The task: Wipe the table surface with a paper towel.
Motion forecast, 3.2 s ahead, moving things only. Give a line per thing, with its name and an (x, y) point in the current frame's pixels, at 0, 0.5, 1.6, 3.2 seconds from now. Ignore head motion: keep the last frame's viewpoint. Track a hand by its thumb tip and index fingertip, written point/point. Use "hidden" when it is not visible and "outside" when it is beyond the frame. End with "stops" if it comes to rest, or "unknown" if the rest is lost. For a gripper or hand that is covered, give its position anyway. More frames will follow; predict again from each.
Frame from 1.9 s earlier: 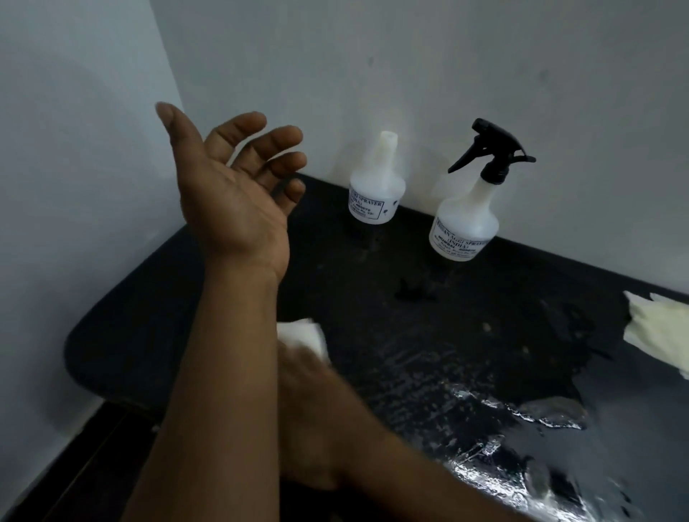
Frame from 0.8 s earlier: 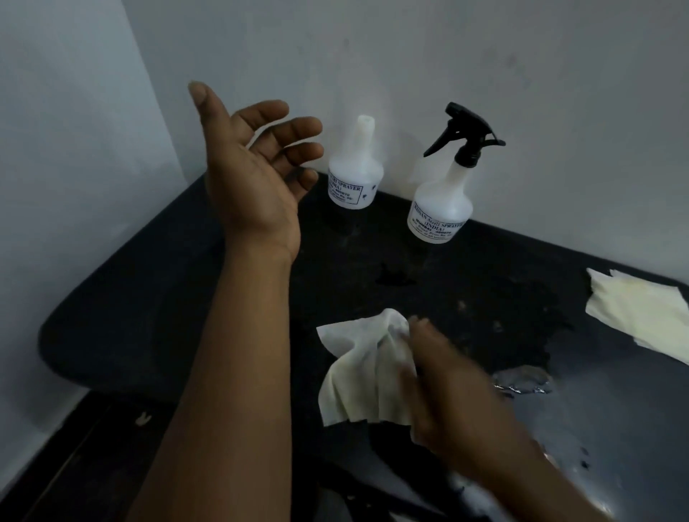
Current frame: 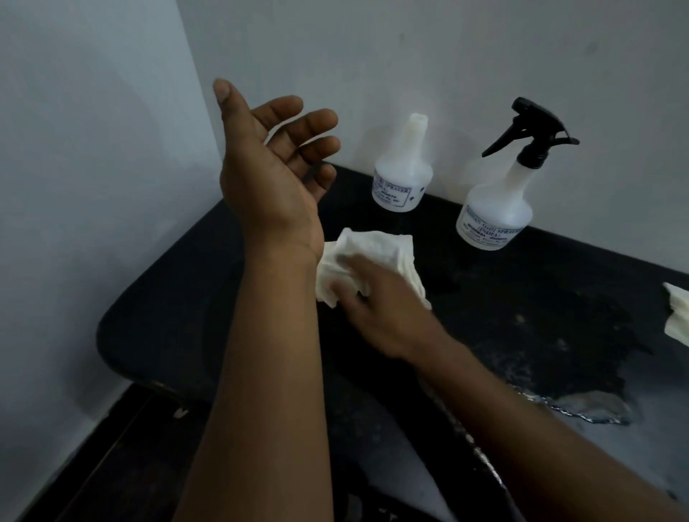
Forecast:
damp white paper towel: (372, 266) (381, 226) (364, 274) (372, 304)
left hand: (227, 88)/(305, 108) (208, 89)/(280, 109) (195, 91)/(258, 107) (123, 93)/(219, 98)
right hand: (332, 276)/(333, 254) (346, 229)/(384, 211) (349, 269)/(378, 232) (359, 274)/(380, 235)

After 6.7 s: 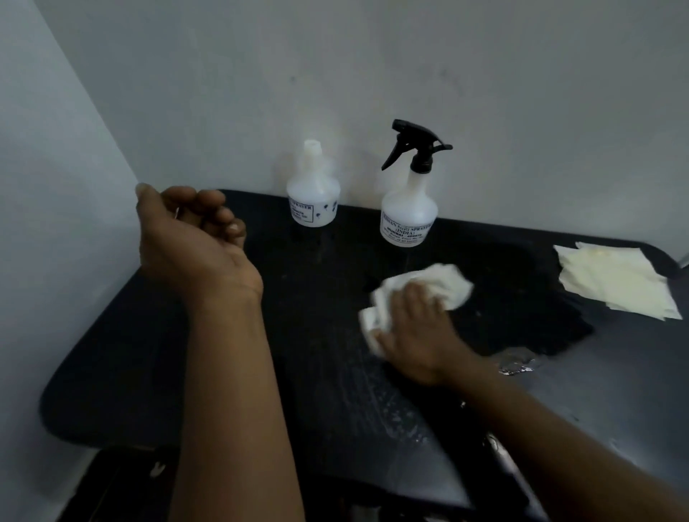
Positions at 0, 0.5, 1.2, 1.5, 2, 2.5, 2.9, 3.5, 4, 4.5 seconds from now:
damp white paper towel: (411, 300) (361, 336) (403, 323) (409, 322) (422, 280) (420, 275) (442, 265) (384, 315) (307, 296) (509, 397)
left hand: (151, 181)/(197, 195) (176, 187)/(213, 197) (387, 295)/(371, 282) (400, 308)/(384, 303) (377, 250)/(384, 254) (398, 238)/(397, 225) (406, 237)/(408, 236) (417, 296)/(394, 270) (337, 281)/(270, 267) (542, 426)/(531, 363)
right hand: (378, 325)/(397, 288) (376, 354)/(378, 318) (436, 335)/(452, 348) (437, 323)/(437, 331) (484, 251)/(485, 249) (453, 278)/(450, 267) (480, 258)/(482, 265) (461, 275)/(454, 264) (486, 257)/(487, 246) (556, 231)/(550, 226)

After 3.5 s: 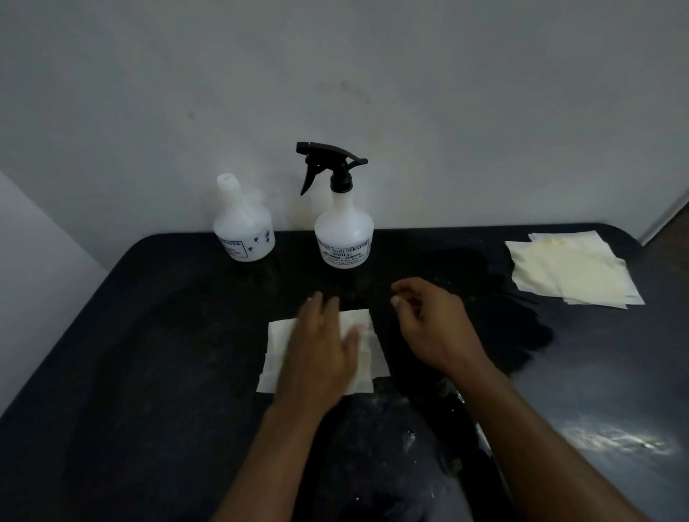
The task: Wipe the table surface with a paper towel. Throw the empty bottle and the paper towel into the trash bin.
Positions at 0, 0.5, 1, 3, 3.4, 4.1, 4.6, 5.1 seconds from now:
damp white paper towel: (323, 351) (243, 341) (464, 424) (376, 288) (441, 276) (460, 258) outside hidden
white plastic bottle without spray head: (242, 224) (242, 224) (242, 224) (242, 224) (244, 219) (316, 226) outside hidden
left hand: (354, 325)/(332, 298) (268, 321)/(203, 314) (499, 454)/(485, 381) (267, 250)/(310, 262) (284, 243)/(216, 214) (363, 281)/(315, 203) outside unknown
right hand: (397, 296)/(390, 284) (419, 273)/(421, 259) (482, 237)/(475, 233) (383, 271)/(397, 282) (453, 245)/(460, 249) (458, 227)/(481, 198) outside unknown

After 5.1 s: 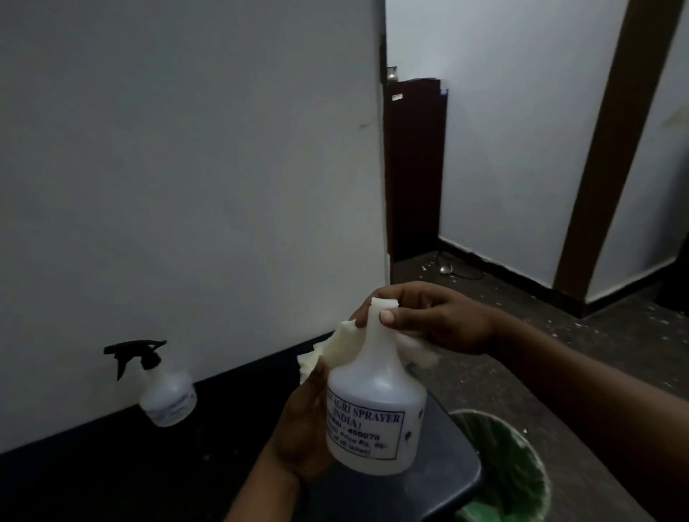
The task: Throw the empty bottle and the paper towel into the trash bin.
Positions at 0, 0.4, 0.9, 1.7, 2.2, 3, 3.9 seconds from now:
damp white paper towel: (340, 348) (441, 358) (455, 332) (437, 372) (432, 378) (480, 403) (494, 465)
white plastic bottle without spray head: (376, 398) (486, 408) (508, 374) (507, 428) (495, 453) (494, 476) (494, 476)
left hand: (349, 371)/(383, 358) (454, 346)/(479, 357) (464, 334)/(469, 343) (447, 358)/(442, 355) (444, 362)/(439, 367) (466, 368)/(469, 391) (409, 373)/(413, 378)
right hand: (375, 314)/(354, 322) (464, 329)/(440, 338) (497, 315)/(471, 310) (503, 414)/(500, 397) (493, 428)/(490, 401) (485, 392)/(487, 390) (502, 444)/(508, 448)

